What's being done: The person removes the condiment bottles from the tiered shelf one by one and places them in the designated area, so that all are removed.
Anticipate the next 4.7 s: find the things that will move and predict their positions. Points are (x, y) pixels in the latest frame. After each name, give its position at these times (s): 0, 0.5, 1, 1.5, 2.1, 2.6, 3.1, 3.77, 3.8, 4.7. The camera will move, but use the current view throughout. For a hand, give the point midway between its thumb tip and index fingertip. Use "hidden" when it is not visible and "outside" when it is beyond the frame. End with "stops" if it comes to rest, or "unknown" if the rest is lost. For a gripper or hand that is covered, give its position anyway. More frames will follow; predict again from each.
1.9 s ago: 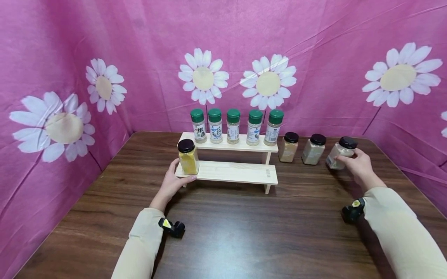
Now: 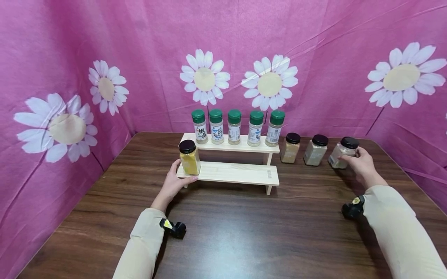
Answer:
right hand: (350, 152) (358, 157) (358, 159) (340, 160) (309, 163) (275, 165) (251, 164) (220, 161) (219, 162) (198, 160)

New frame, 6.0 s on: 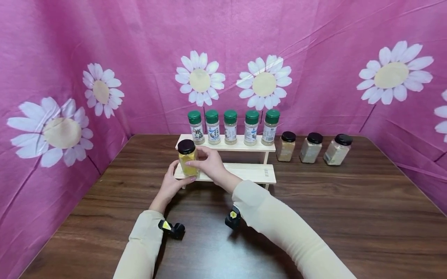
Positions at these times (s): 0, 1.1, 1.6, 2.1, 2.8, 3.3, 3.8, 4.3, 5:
black-lidded jar of yellow powder: (188, 158) (225, 166) (244, 166) (269, 161) (295, 160) (295, 159) (294, 159) (291, 160) (291, 161)
right hand: (192, 156) (229, 164) (250, 164) (277, 161) (306, 161) (305, 158) (304, 158) (301, 159) (300, 160)

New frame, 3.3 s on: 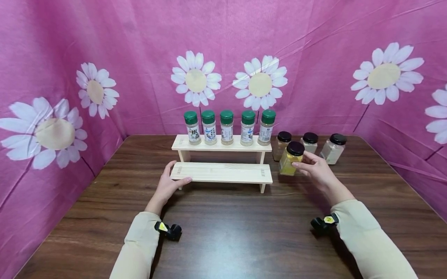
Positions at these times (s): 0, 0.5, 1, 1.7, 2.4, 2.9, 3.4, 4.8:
right hand: (301, 158) (300, 158) (297, 158) (296, 159) (296, 160) (295, 158) (301, 149) (276, 124)

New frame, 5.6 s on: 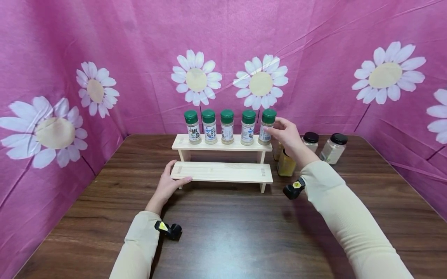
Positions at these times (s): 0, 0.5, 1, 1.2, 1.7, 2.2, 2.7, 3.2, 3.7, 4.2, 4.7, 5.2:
green-capped spice shaker: (266, 127) (268, 128) (274, 129) (279, 127) (295, 126) (313, 128) (322, 138) (322, 147) (317, 155) (314, 157) (313, 160) (312, 161)
right hand: (271, 123) (272, 124) (279, 123) (285, 123) (302, 121) (323, 126) (334, 137) (331, 146) (326, 152) (322, 155) (320, 157) (319, 159)

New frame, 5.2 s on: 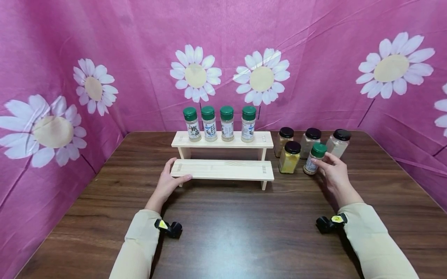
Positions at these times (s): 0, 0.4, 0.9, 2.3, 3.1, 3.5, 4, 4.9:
right hand: (321, 156) (321, 157) (321, 157) (331, 129) (302, 112) (283, 110) (264, 118) (252, 124)

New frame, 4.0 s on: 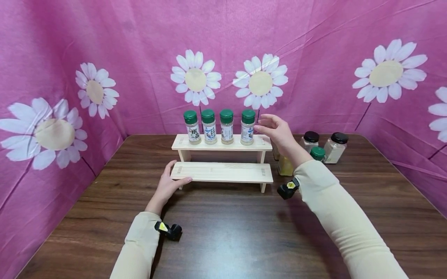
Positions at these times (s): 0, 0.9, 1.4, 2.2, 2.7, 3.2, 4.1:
green-capped spice shaker: (247, 127) (247, 127) (247, 127) (250, 126) (256, 118) (270, 114) (312, 111)
right hand: (263, 121) (251, 126) (250, 127) (254, 124) (258, 118) (272, 113) (313, 111)

